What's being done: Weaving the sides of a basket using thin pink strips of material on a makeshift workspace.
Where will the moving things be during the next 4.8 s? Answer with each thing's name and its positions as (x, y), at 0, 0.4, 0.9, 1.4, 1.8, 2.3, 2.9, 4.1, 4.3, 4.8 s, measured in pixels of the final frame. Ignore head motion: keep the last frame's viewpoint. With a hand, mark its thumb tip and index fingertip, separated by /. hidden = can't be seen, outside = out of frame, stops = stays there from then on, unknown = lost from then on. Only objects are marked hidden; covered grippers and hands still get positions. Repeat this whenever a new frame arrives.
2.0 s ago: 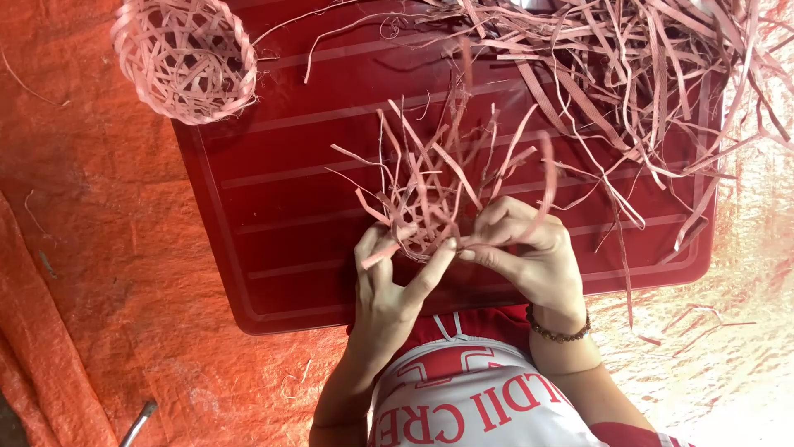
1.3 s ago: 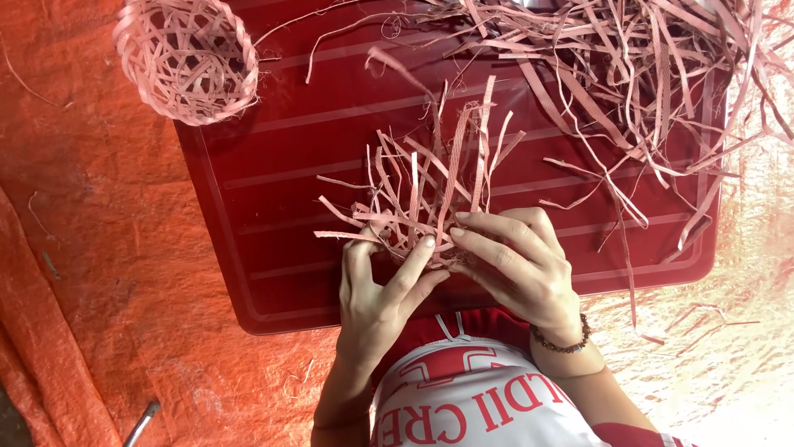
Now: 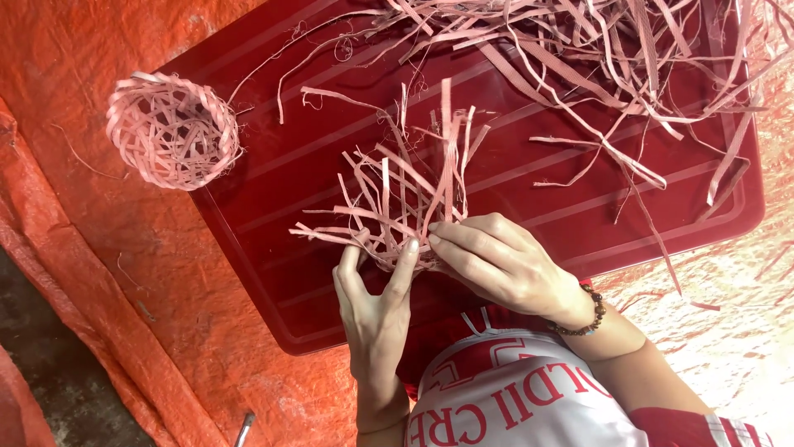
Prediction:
partly woven pink basket: (404, 222) (402, 223) (399, 227) (388, 235) (387, 237) (395, 242) (400, 238) (403, 246) (401, 259) (414, 249)
left hand: (389, 255)/(410, 240) (420, 270)/(375, 252) (421, 275)/(377, 263) (382, 276)/(365, 271) (377, 277)/(364, 274) (405, 274)/(403, 274) (401, 278)/(386, 267) (424, 281)/(383, 265) (428, 297)/(386, 266) (433, 299)/(406, 279)
right hand: (444, 259)/(435, 240) (437, 261)/(431, 236) (430, 265)/(430, 240) (425, 271)/(416, 252) (426, 273)/(413, 257) (424, 277)/(422, 262) (416, 276)/(407, 269) (427, 286)/(422, 269) (430, 296)/(421, 277) (460, 287)/(445, 261)

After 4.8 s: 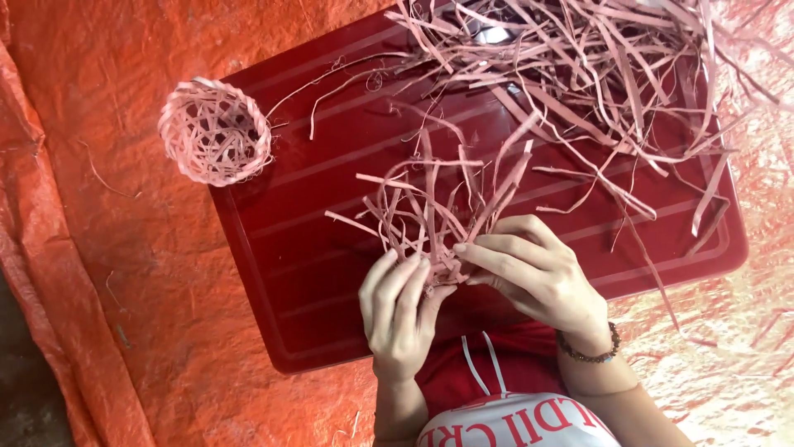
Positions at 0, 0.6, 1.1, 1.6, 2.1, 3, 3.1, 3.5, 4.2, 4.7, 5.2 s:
partly woven pink basket: (435, 236) (409, 206) (405, 212) (412, 220) (411, 218) (402, 217) (402, 216) (404, 224) (416, 233) (412, 221) (415, 218)
left hand: (449, 285)/(426, 263) (408, 241)/(420, 228) (431, 259)/(421, 237) (435, 263)/(432, 244) (433, 264)/(420, 248) (421, 260)/(416, 242) (424, 261)/(417, 242) (420, 270)/(403, 252) (422, 280)/(408, 265) (427, 263)/(430, 250) (421, 255)/(420, 243)
right hand: (475, 274)/(463, 247) (451, 237)/(437, 224) (429, 263)/(429, 218) (440, 252)/(444, 229) (435, 255)/(432, 249) (434, 254)/(426, 239) (437, 255)/(428, 241) (437, 255)/(442, 230) (442, 275)/(453, 232) (443, 261)/(451, 230) (437, 250)/(433, 231)

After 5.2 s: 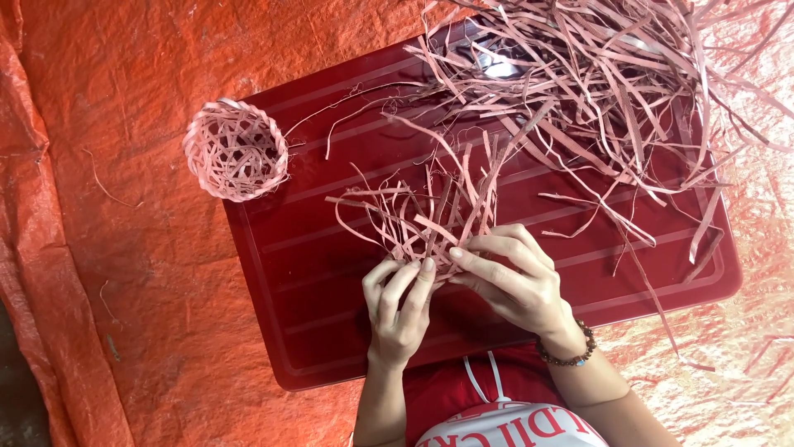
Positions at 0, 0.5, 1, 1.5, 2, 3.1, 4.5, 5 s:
partly woven pink basket: (432, 238) (433, 235) (442, 244) (435, 233) (429, 229) (426, 235) (429, 238) (429, 256)
left hand: (435, 274)/(435, 262) (432, 269)/(444, 251) (434, 286)/(427, 267) (434, 271)/(430, 259) (436, 266)/(433, 247) (440, 274)/(434, 258) (431, 277)/(429, 260) (456, 299)/(423, 275)
right hand: (453, 270)/(451, 251) (449, 261)/(447, 253) (454, 286)/(470, 262) (451, 271)/(460, 241) (454, 265)/(440, 248) (455, 263)/(449, 258) (460, 268)/(455, 254) (461, 289)/(460, 268)

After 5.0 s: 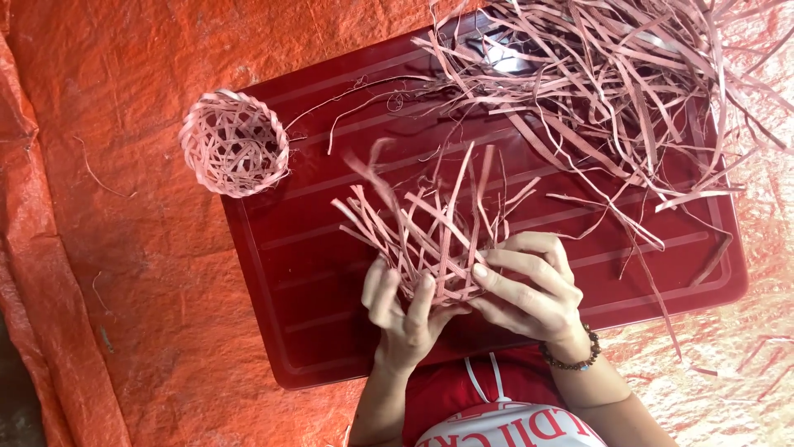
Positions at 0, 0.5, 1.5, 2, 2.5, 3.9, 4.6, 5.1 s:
partly woven pink basket: (438, 258) (435, 265) (431, 273) (432, 268) (435, 272) (445, 270) (432, 264) (442, 262)
left hand: (464, 302)/(432, 278) (458, 320)/(431, 291) (436, 328)/(412, 312) (450, 323)/(430, 297) (456, 307)/(421, 297) (452, 320)/(409, 308) (430, 297)/(422, 298) (451, 309)/(428, 285)
right hand: (472, 293)/(472, 272) (466, 301)/(471, 278) (462, 321)/(482, 258) (465, 301)/(469, 284) (462, 302)/(465, 293) (472, 318)/(495, 273) (455, 297)/(464, 273) (464, 295)/(471, 284)

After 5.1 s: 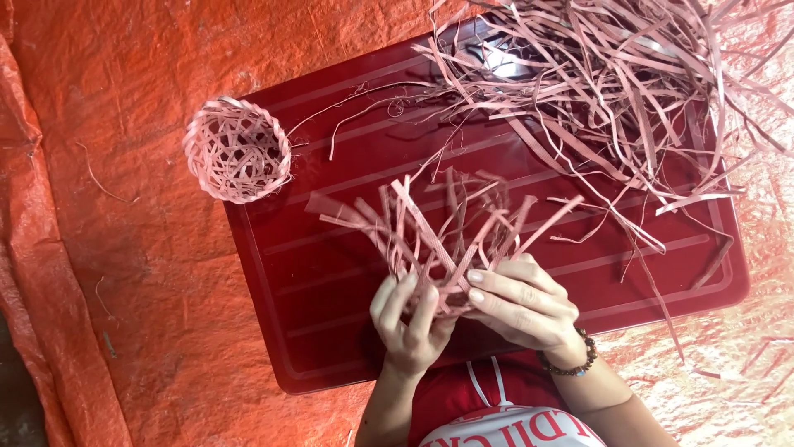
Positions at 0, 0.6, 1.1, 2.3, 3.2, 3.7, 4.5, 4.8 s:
partly woven pink basket: (444, 269) (438, 277) (435, 279) (452, 273) (429, 275) (448, 269) (446, 271) (449, 258)
left hand: (453, 316)/(430, 292) (449, 327)/(438, 298) (438, 310)/(431, 303) (463, 320)/(433, 289) (446, 322)/(410, 304) (454, 311)/(427, 278) (444, 302)/(424, 297) (458, 301)/(432, 272)
right hand: (466, 302)/(473, 292) (468, 309)/(469, 299) (463, 313)/(463, 306) (474, 326)/(481, 296) (455, 307)/(452, 293) (460, 303)/(463, 282) (467, 308)/(465, 300) (470, 291)/(461, 287)

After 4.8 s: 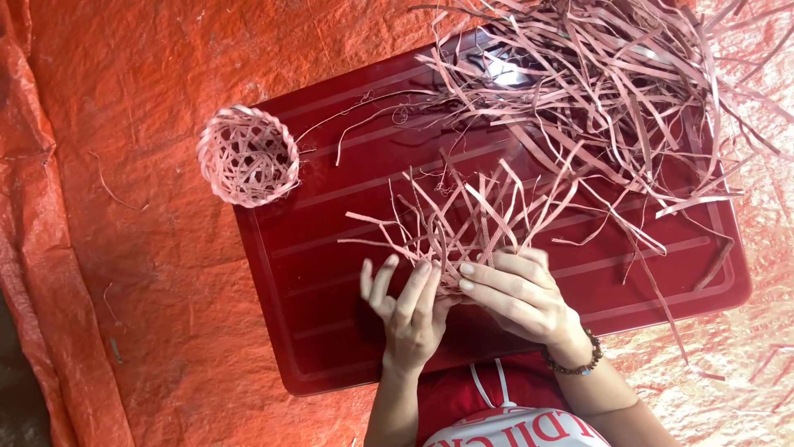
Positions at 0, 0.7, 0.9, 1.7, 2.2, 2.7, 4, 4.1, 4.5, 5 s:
left hand: (462, 298)/(436, 270) (449, 306)/(434, 294) (442, 297)/(436, 289) (433, 311)/(418, 312) (452, 312)/(417, 274) (451, 299)/(420, 266) (431, 294)/(427, 276) (430, 288)/(429, 280) (449, 288)/(427, 268) (439, 287)/(437, 277)
right hand: (473, 288)/(465, 283) (461, 301)/(459, 284) (461, 302)/(461, 285) (472, 317)/(496, 261) (474, 298)/(473, 269) (474, 282)/(473, 264) (471, 278)/(472, 271) (472, 276)/(469, 269) (470, 275)/(469, 264) (467, 283)/(472, 272)

